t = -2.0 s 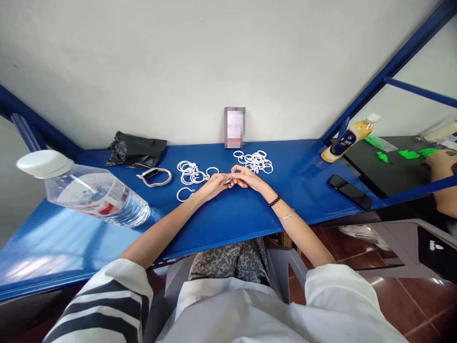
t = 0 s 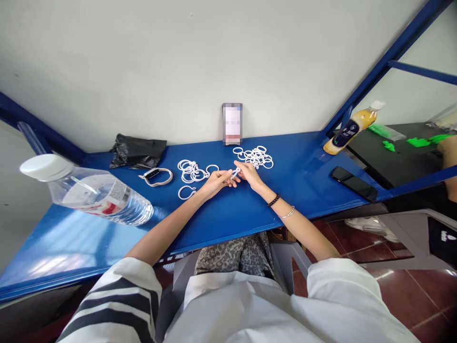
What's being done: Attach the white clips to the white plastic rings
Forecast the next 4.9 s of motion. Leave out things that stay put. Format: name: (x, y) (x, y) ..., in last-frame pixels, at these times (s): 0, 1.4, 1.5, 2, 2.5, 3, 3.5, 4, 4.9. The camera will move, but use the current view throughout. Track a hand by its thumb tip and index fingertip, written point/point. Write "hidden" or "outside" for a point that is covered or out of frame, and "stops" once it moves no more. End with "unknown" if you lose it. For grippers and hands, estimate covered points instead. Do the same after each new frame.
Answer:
left hand: (233, 170)/(228, 183) (234, 172)/(236, 174) (233, 172)/(236, 174) (233, 168)/(235, 174) (232, 166)/(235, 175) (230, 166)/(237, 174) (239, 176)/(237, 178) (229, 166)/(225, 169) (233, 174)/(231, 181)
right hand: (233, 160)/(243, 172) (231, 164)/(240, 173) (231, 163)/(240, 173) (232, 161)/(241, 172) (232, 164)/(240, 173) (236, 157)/(240, 169) (233, 162)/(237, 174) (233, 161)/(235, 170) (234, 174)/(236, 179)

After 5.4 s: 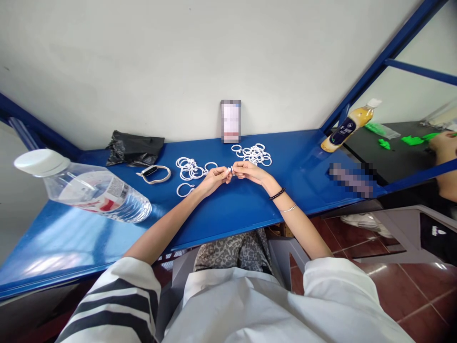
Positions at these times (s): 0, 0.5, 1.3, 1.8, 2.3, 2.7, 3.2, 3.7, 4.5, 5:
left hand: (229, 171)/(231, 176) (231, 171)/(231, 177) (231, 167)/(232, 165) (229, 167)/(230, 166) (230, 168)/(230, 169) (229, 169)/(230, 170) (230, 168)/(231, 169) (236, 171)/(233, 173) (234, 171)/(228, 158) (234, 173)/(228, 165)
right hand: (233, 170)/(235, 174) (232, 171)/(233, 175) (230, 166)/(236, 169) (229, 173)/(229, 166) (229, 175)/(228, 168) (228, 178)/(226, 168) (228, 175)/(229, 171) (232, 161)/(230, 165) (234, 160)/(232, 159) (233, 162)/(233, 162)

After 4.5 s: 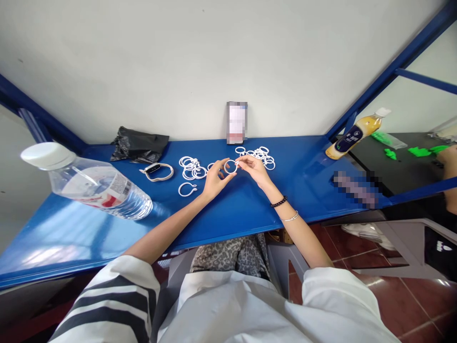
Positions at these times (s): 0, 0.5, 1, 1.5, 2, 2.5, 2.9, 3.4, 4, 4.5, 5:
left hand: (236, 173)/(232, 160) (237, 175)/(231, 167) (240, 178)/(229, 173) (235, 172)/(229, 161) (234, 173)/(231, 161) (234, 175)/(234, 164) (236, 175)/(234, 163) (237, 175)/(235, 163) (232, 169)/(231, 167) (230, 168)/(230, 167) (228, 169)/(230, 165)
right hand: (238, 162)/(235, 161) (237, 164)/(236, 164) (237, 164)/(237, 166) (237, 164)/(235, 162) (238, 163)/(236, 163) (231, 172)/(228, 170) (236, 165)/(233, 165) (237, 164)/(235, 165) stops

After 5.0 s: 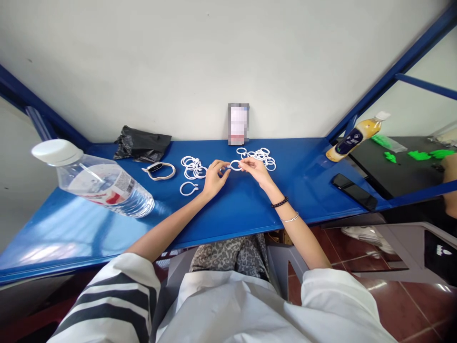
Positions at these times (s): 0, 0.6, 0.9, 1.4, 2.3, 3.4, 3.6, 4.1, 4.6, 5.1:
white plastic ring: (236, 166) (252, 163) hidden hidden hidden hidden hidden hidden hidden hidden
white plastic ring: hidden (225, 167) (232, 168) (232, 167) (235, 166) (231, 166) stops
left hand: (229, 169)/(231, 165) (224, 170)/(231, 168) (233, 170)/(236, 169) (233, 168)/(230, 161) (233, 168)/(232, 169) (237, 172)/(231, 159) stops
right hand: (239, 164)/(239, 164) (249, 161)/(246, 161) (239, 167)/(235, 161) (236, 166)/(233, 165) (240, 160)/(236, 165) (238, 164)/(235, 160) stops

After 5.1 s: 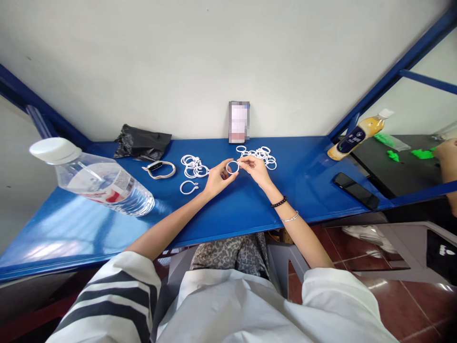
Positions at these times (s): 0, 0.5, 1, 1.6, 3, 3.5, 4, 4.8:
left hand: (238, 173)/(234, 161) (235, 168)/(236, 169) (228, 161)/(233, 173) (238, 171)/(234, 166) (239, 174)/(234, 163) (239, 175)/(234, 161) (238, 172)/(234, 162) (236, 170)/(231, 158)

